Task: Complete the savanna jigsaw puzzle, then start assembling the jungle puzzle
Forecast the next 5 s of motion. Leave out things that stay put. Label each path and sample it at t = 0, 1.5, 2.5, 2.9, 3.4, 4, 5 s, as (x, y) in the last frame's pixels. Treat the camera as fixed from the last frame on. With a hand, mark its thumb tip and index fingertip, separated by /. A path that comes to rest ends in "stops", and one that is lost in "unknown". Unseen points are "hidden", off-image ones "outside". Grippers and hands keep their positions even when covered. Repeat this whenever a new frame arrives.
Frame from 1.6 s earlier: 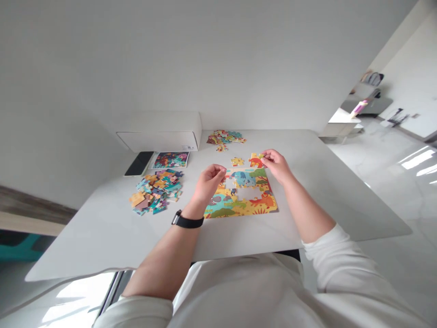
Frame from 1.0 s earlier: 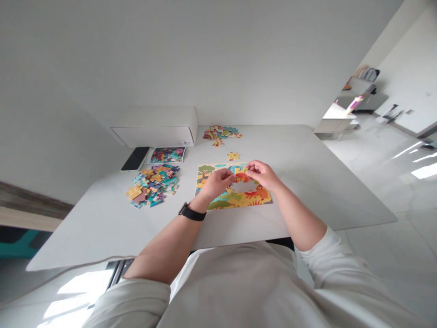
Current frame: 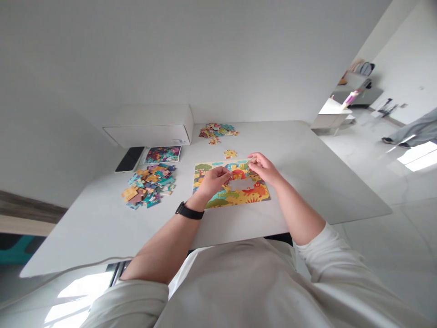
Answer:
orange lion puzzle piece: (238, 174) (247, 185) stops
left hand: (235, 172)/(229, 178) (241, 198)/(248, 191) (244, 201)/(249, 189) (244, 200)/(250, 190) (240, 192)/(243, 188) (200, 152)/(207, 162) (194, 149)/(199, 161)
right hand: (248, 166)/(248, 159) (254, 187)/(247, 184) (256, 183)/(249, 184) (261, 179)/(252, 184) (261, 181)/(252, 185) (242, 157)/(240, 158) (234, 149)/(237, 146)

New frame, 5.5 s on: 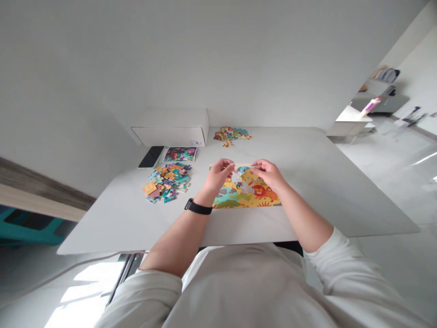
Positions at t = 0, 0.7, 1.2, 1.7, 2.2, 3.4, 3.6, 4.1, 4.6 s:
yellow puzzle piece: (244, 167) (245, 173) (246, 177) (246, 184) (246, 187) stops
left hand: (237, 164)/(233, 166) (241, 175)/(238, 177) (240, 178)/(238, 182) (240, 184)/(238, 188) (239, 185)/(239, 187) (239, 187)/(240, 184) (239, 187)/(240, 183) (241, 186)/(245, 182) (245, 191)/(249, 185)
right hand: (250, 169)/(252, 167) (249, 171)/(251, 170) (250, 173)/(250, 171) (249, 180)/(248, 179) (249, 183)/(248, 181) (250, 184)/(250, 184) (250, 184)/(251, 184) stops

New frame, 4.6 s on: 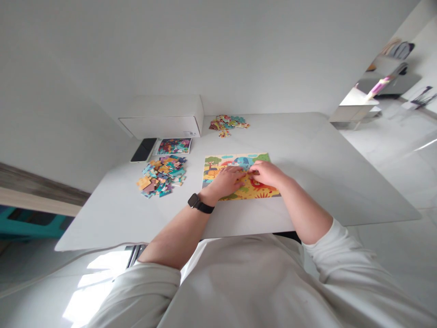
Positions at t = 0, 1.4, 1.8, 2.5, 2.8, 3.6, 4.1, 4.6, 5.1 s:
multicolored animal puzzle piece: (223, 133) (223, 133) (223, 133) (223, 134) (229, 136) (237, 159) (237, 160) (233, 158) (232, 160)
left hand: (243, 183)/(247, 175) (242, 184)/(244, 175) (236, 178)/(236, 180) (220, 152)/(214, 170) (211, 146)/(213, 165) (237, 163)/(235, 162) (236, 167)/(232, 169) (232, 155)/(225, 161) (226, 157)/(224, 161)
right hand: (252, 176)/(248, 175) (249, 177)/(249, 178) (240, 166)/(243, 168) (227, 138)/(225, 134) (230, 143)/(229, 135) (237, 162)/(235, 154) (239, 156)/(237, 157) (240, 164)/(237, 151) (239, 165)/(234, 158)

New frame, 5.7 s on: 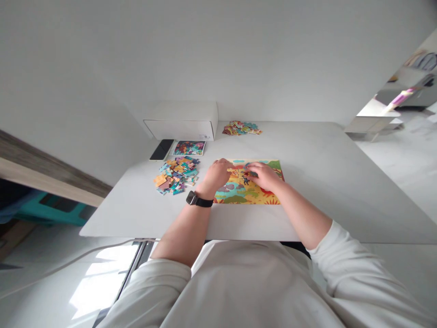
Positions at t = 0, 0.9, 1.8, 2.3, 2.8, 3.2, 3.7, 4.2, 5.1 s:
savanna jigsaw puzzle: (249, 182) (249, 182) (249, 182) (249, 182) (249, 182) (276, 172) (275, 171) (292, 165) (296, 136)
orange lion puzzle piece: (265, 190) (265, 190) (265, 190) (265, 190) (265, 190) (293, 177) (295, 175) (312, 170) (313, 138)
yellow puzzle piece: (253, 185) (253, 185) (253, 185) (253, 185) (253, 185) (280, 174) (281, 173) (298, 167) hidden
multicolored animal puzzle piece: (238, 173) (240, 175) (242, 176) (243, 176) (243, 176) (269, 167) (269, 166) (286, 161) hidden
left hand: (228, 172)/(234, 168) (231, 176)/(237, 173) (237, 181)/(245, 180) (211, 166)/(214, 165) unknown
right hand: (247, 176)/(243, 172) (246, 177)/(242, 173) (246, 183)/(241, 180) (288, 159)/(285, 158) (281, 168)/(281, 169) (298, 162)/(298, 163) (293, 188)/(291, 169) (308, 188)/(304, 172) (313, 149)/(309, 145)

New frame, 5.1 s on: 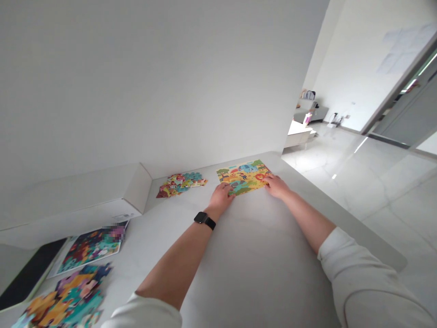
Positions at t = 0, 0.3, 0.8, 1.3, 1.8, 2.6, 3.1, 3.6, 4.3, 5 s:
teal jungle puzzle piece: hidden hidden hidden hidden hidden hidden (58, 310) (174, 249) (185, 254) (183, 251)
left hand: (233, 195)/(234, 192) (231, 192)/(234, 191) (225, 211)/(228, 204) (81, 295)/(78, 275) (87, 305)/(75, 287) (79, 306)/(70, 287) (79, 306)/(68, 282) (176, 264)/(173, 241) (180, 258)/(179, 256) (176, 258)/(175, 257)
right hand: (265, 185)/(261, 181) (264, 183)/(260, 179) (244, 204)/(240, 197) (217, 240)/(212, 233) (215, 253)/(209, 250) (215, 252)/(210, 251) (215, 254)/(210, 251) (179, 256)/(187, 245) (183, 259)/(194, 250) (185, 257)/(195, 246)

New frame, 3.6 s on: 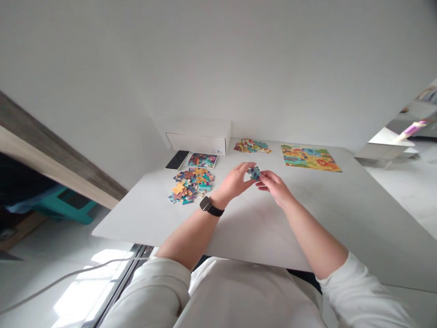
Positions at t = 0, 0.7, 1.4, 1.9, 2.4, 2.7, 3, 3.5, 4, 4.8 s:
teal jungle puzzle piece: (254, 172) (256, 181) (255, 178) (260, 181) (258, 187) (255, 181) (256, 182) (251, 186) (255, 193) (275, 197)
left hand: (254, 181)/(257, 167) (255, 179)/(250, 182) (253, 178)/(248, 181) (258, 187)/(253, 188) (256, 186)/(252, 187) (254, 182)/(249, 184) (255, 184)/(250, 186) (248, 182)/(247, 184) (252, 191)/(249, 194) (253, 189)/(250, 191)
right hand: (258, 176)/(258, 177) (258, 180)/(260, 183) (259, 180)/(260, 182) (264, 177)/(263, 178) (259, 179)/(257, 181) (258, 182)/(259, 180) (259, 181)/(261, 181) (254, 186)/(256, 184) (253, 186)/(253, 186) (271, 197)/(273, 192)

